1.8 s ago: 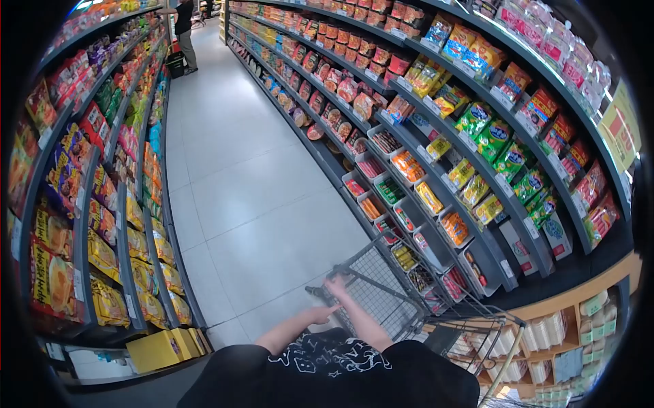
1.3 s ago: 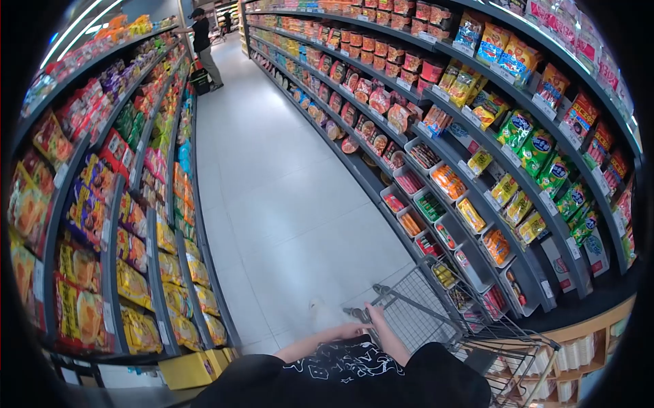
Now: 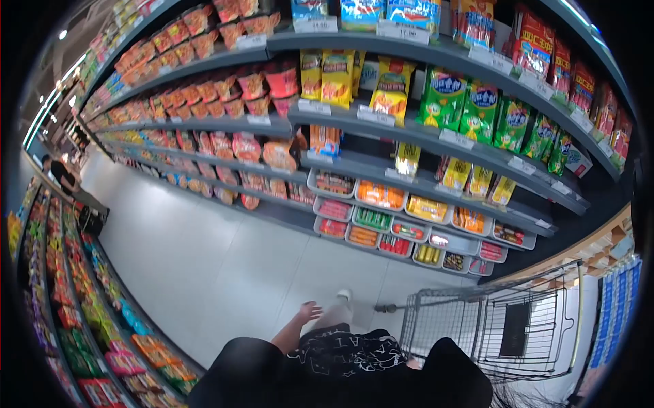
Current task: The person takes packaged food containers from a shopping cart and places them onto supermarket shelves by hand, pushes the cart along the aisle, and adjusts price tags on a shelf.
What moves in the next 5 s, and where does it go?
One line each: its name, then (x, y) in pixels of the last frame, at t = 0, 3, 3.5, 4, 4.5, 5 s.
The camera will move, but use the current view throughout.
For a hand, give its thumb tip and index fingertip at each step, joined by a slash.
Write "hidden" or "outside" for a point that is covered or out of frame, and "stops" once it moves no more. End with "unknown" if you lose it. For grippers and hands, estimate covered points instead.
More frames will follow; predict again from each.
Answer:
metal wire shopping cart: (485, 328) hidden hidden (489, 321) (488, 319) (487, 312)
left hand: (316, 304)/(317, 302) (323, 286)/(322, 286) stops

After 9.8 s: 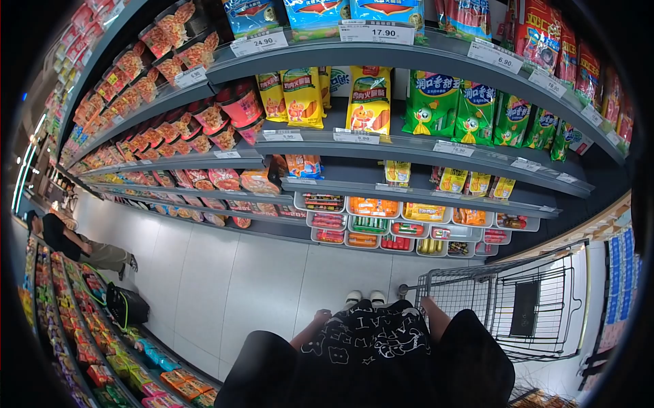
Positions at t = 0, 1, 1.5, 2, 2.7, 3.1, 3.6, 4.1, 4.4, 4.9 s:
left hand: (332, 313)/(331, 311) (351, 290)/(352, 287) (374, 285)/(375, 283) (369, 292)/(368, 292) (356, 302)/(357, 298) (350, 312)/(349, 308) (349, 308)/(349, 304) (356, 308)/(357, 305) (353, 306)/(354, 304) (334, 330)/(333, 326)
right hand: (422, 301)/(420, 305) (412, 313)/(422, 309) (416, 319)/(423, 315) (419, 321)/(420, 315) (428, 311)/(431, 308) (440, 278)/(441, 280) (442, 268)/(440, 281) (438, 276)/(438, 288) stops

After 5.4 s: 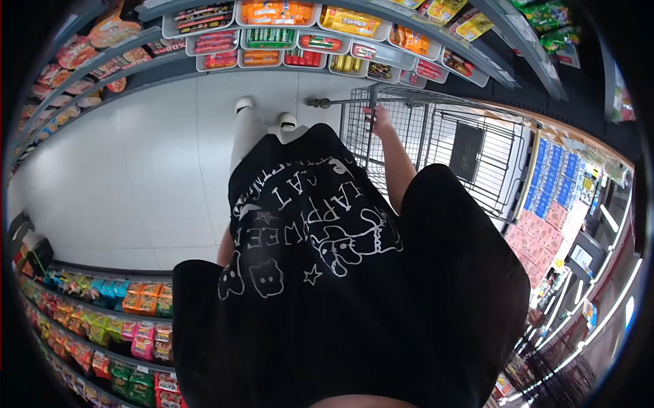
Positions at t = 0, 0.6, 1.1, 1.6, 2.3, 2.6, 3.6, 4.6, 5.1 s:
left hand: (229, 172)/(228, 171) (197, 140)/(197, 135) (200, 140)/(202, 137) (198, 148)/(201, 144) (200, 151)/(202, 147) (202, 151)/(204, 148) (204, 141)/(206, 140) unknown
right hand: (376, 106)/(366, 107) (376, 111)/(382, 108) (375, 99)/(379, 98) (375, 99)/(381, 97) (378, 93)/(381, 95) (386, 113)/(384, 117) (370, 112)/(363, 118) (364, 102)/(359, 119) (363, 105)/(359, 115)

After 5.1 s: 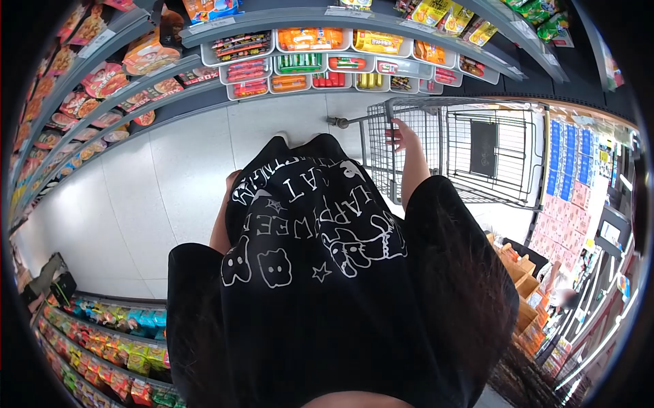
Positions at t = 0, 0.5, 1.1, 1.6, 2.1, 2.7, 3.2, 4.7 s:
metal wire shopping cart: (460, 150) (460, 149) (466, 146) (473, 149) (474, 146) (472, 146) (474, 145) (475, 138)
left hand: (242, 171)/(244, 170) (241, 172)/(243, 171) (259, 170)/(261, 167) (268, 165)/(268, 167) (274, 161)/(273, 162) stops
right hand: (392, 118)/(388, 128) (393, 113)/(388, 127) (394, 115)/(390, 127) (396, 126)/(387, 141) (393, 127)/(384, 133) (389, 119)/(382, 131) (390, 118)/(381, 131) (397, 91)/(381, 104)

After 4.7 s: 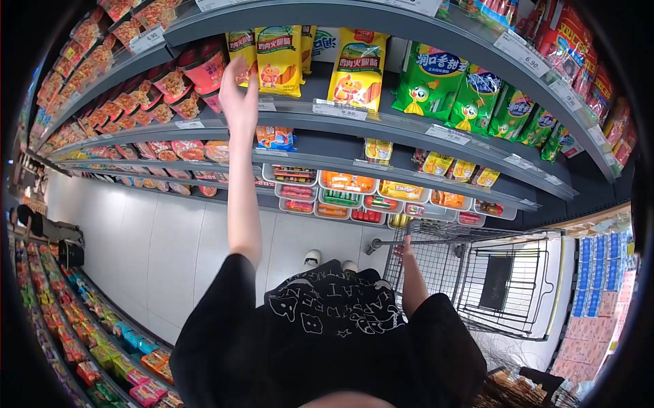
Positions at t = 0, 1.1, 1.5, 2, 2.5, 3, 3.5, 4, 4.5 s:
metal wire shopping cart: (475, 277) (473, 281) (472, 283) (472, 282) (471, 281) (471, 281) (470, 283) (468, 289) (468, 289)
left hand: (255, 73)/(241, 59) (283, 67)/(276, 61) (262, 58)/(268, 56) (273, 61)/(275, 59) (286, 73)/(269, 40) (296, 101)/(291, 79) (297, 117)/(286, 95) stops
right hand: (409, 234)/(397, 244) (401, 245)/(393, 257) (400, 247)/(391, 258) (400, 247)/(391, 258) (399, 248)/(393, 258) (398, 249)/(392, 259) (400, 253)/(405, 260) (423, 187)/(433, 179) (376, 89)/(386, 85)

